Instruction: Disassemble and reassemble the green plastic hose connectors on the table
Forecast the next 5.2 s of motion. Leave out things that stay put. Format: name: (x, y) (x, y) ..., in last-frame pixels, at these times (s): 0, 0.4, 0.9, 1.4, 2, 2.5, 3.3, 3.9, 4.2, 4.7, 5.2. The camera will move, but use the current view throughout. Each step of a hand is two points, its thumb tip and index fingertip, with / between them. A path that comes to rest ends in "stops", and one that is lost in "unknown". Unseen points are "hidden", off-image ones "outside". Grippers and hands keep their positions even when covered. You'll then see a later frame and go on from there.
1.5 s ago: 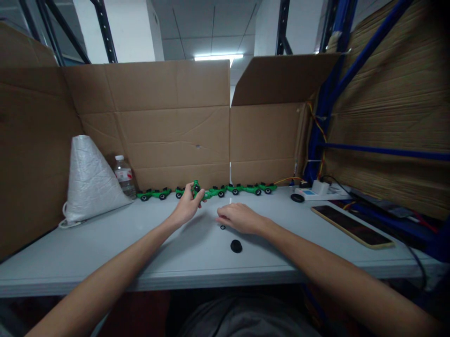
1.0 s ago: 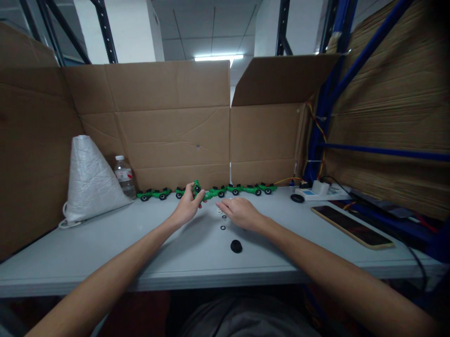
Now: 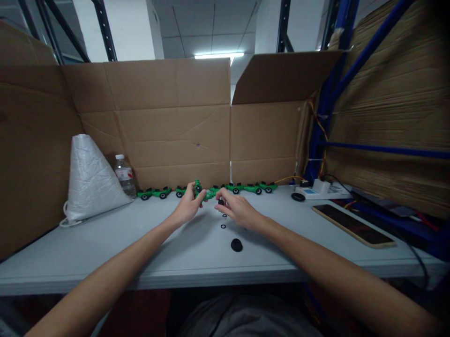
green plastic toy car body: (197, 188) (196, 189) (196, 189) (200, 192) (204, 194) (205, 194) (206, 194) (204, 193) (203, 194) (205, 197) (206, 197)
left hand: (206, 189)/(202, 186) (207, 190)/(202, 189) (209, 190)/(203, 188) (212, 194)/(206, 187) (216, 201)/(214, 194) (217, 202)/(214, 195) (216, 197)/(214, 201) (217, 198)/(212, 198) (217, 198)/(211, 196) (218, 203)/(212, 192) (218, 206)/(214, 193)

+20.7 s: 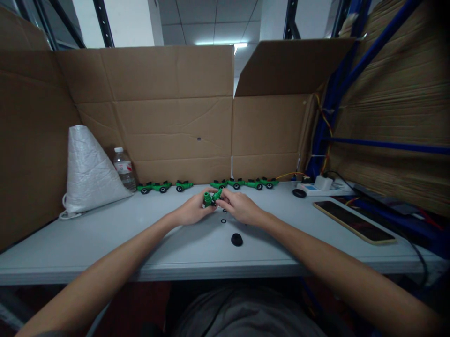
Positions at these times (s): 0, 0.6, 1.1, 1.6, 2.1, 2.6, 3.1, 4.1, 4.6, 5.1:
green plastic toy car body: (211, 198) (211, 197) (212, 194) (214, 189) (212, 189) (212, 190) (210, 188) (213, 186) (215, 187) (211, 187)
left hand: (218, 207)/(220, 193) (218, 207)/(220, 193) (218, 203)/(220, 188) (218, 197)/(218, 190) (215, 193)/(212, 197) (213, 192)/(212, 199) (211, 188)/(211, 195) (216, 192)/(211, 194) (217, 194)/(212, 195) (214, 190)/(210, 193)
right hand: (218, 202)/(221, 203) (218, 202)/(221, 203) (218, 196)/(223, 200) (218, 190)/(225, 200) (217, 193)/(225, 202) (218, 202)/(225, 204) (217, 199)/(223, 203) (220, 188)/(222, 200) (221, 187)/(223, 198) (216, 190)/(225, 198)

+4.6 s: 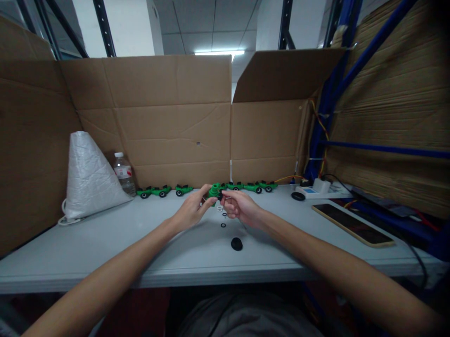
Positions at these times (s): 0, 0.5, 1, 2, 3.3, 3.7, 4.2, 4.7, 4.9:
green plastic toy car body: (214, 191) (210, 191) (211, 192) (211, 192) (215, 192) (211, 194) (206, 196) (203, 194) (203, 194)

